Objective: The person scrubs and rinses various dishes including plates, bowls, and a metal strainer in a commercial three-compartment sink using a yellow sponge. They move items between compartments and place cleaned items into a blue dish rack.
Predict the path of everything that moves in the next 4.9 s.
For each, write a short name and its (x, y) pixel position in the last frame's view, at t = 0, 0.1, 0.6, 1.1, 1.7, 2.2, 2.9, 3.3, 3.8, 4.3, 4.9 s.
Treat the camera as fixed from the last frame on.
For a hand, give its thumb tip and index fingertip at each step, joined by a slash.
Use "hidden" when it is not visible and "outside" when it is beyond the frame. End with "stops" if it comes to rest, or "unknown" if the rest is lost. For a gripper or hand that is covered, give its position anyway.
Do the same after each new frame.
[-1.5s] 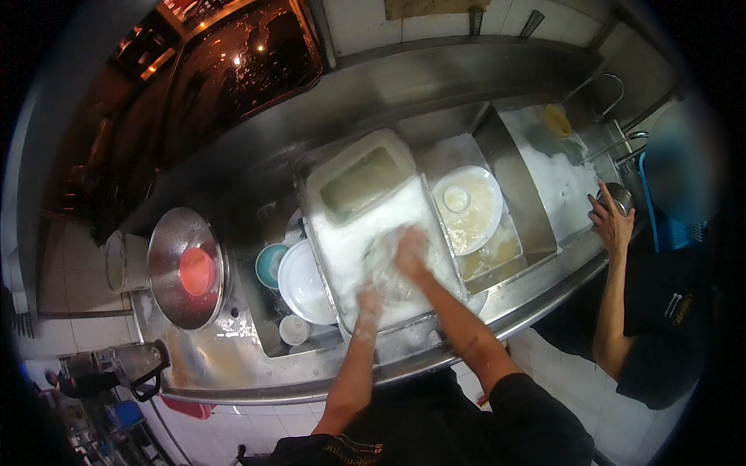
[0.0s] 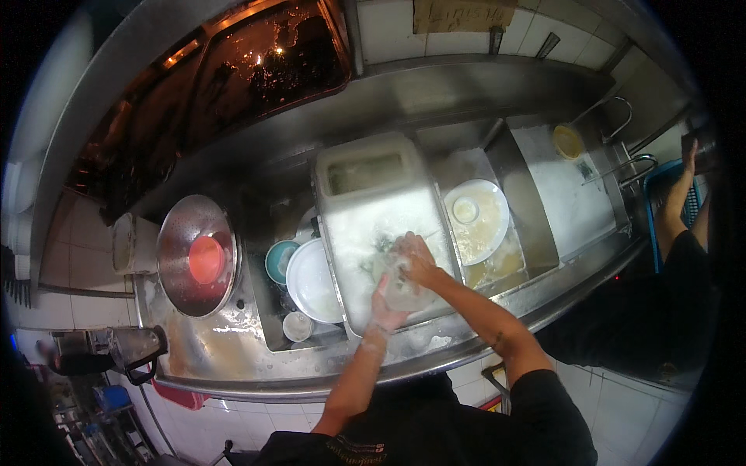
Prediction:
yellow sponge: (396, 249) (390, 261) (406, 254) (413, 241) (424, 253) (399, 254) (410, 275) (579, 190) (491, 194) (398, 201) (362, 293)
small clear plastic container: (404, 283) (400, 282) (393, 274) (381, 282) (397, 274) (404, 294) (399, 263) (607, 151) stops
large translucent rectangular tub: (366, 170) (366, 170) (366, 170) (366, 170) (366, 170) (366, 170) (366, 170) (384, 178) (400, 226) (388, 255) (396, 253)
left hand: (378, 272)/(400, 266) (382, 266)/(402, 260) (365, 238)/(377, 246) (368, 264)/(380, 258) (370, 283)/(384, 275) (389, 268)/(395, 269) (370, 234)/(367, 236) (359, 225)/(359, 208) (352, 240)/(356, 240) (361, 273)/(369, 273) (365, 263)/(369, 266)
right hand: (397, 268)/(393, 256) (386, 267)/(385, 258) (409, 250)/(411, 250) (406, 258)/(413, 245) (408, 251)/(414, 256) (403, 256)/(393, 258) (412, 270)/(402, 262) (581, 174)/(569, 173) (408, 281)/(408, 270) (391, 230)/(391, 219) (372, 277)/(363, 262)

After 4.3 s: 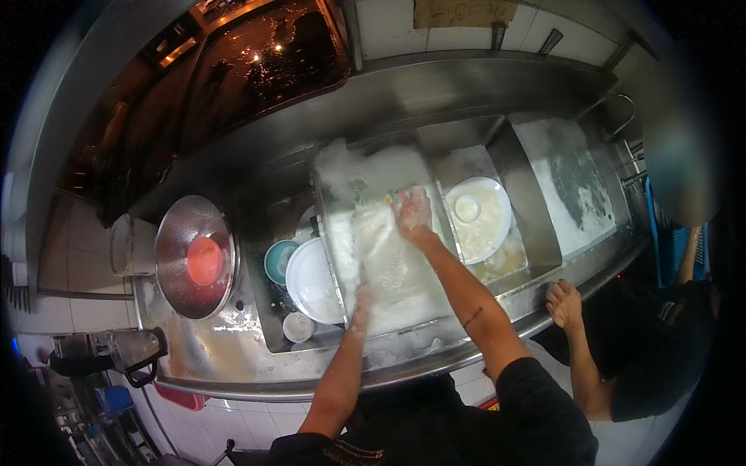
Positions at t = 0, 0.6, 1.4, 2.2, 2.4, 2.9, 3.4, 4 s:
yellow sponge: (396, 200) (361, 294) (370, 254) (372, 235) (376, 214) (374, 222) (372, 230) (395, 232)
large translucent rectangular tub: (387, 256) (398, 254) (373, 265) (411, 247) (407, 256) (394, 244) (406, 241) (399, 276)
left hand: (360, 273)/(368, 273) (363, 264)/(368, 266) (384, 276)/(345, 262) (390, 275)/(388, 269) (384, 274)/(373, 256) (374, 253)/(363, 238) (363, 239)/(369, 234) (382, 229)/(382, 213)
right hand: (389, 229)/(389, 218) (371, 278)/(362, 263) (368, 264)/(375, 246) (373, 240)/(378, 228) (375, 221)/(384, 215) (396, 262)/(397, 249) (364, 250)/(371, 236) (408, 252)/(401, 245)

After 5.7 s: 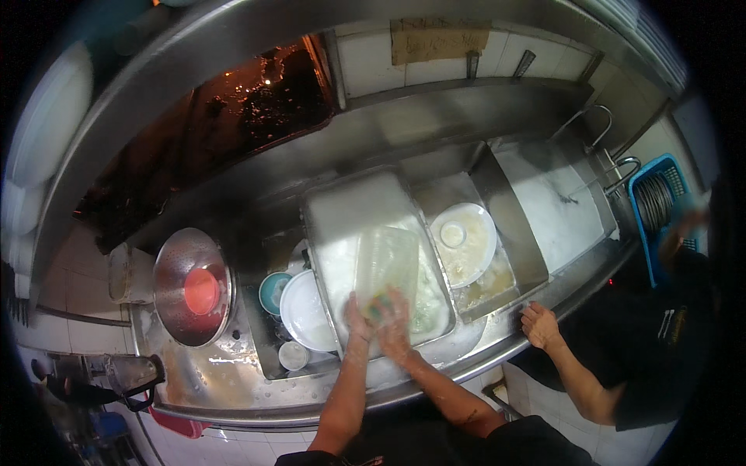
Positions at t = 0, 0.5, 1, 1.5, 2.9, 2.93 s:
yellow sponge: (379, 306) (411, 296) (400, 303) (381, 313) (410, 334) (409, 337)
large translucent rectangular tub: (387, 271) (380, 265) (360, 288) (363, 270) hidden hidden
red plastic bowl: (200, 291) (200, 291) (200, 291) (200, 291) (223, 258) (229, 252)
left hand: (352, 295)/(365, 290) (357, 288)/(369, 280) (346, 311)/(362, 303) (343, 296)/(362, 287) (217, 271)/(222, 274) (222, 268)/(227, 271)
right hand: (382, 309)/(386, 289) (407, 297)/(404, 295) (381, 290)/(360, 288) (373, 336)/(372, 307) (412, 347)/(426, 329) (406, 346)/(421, 331)

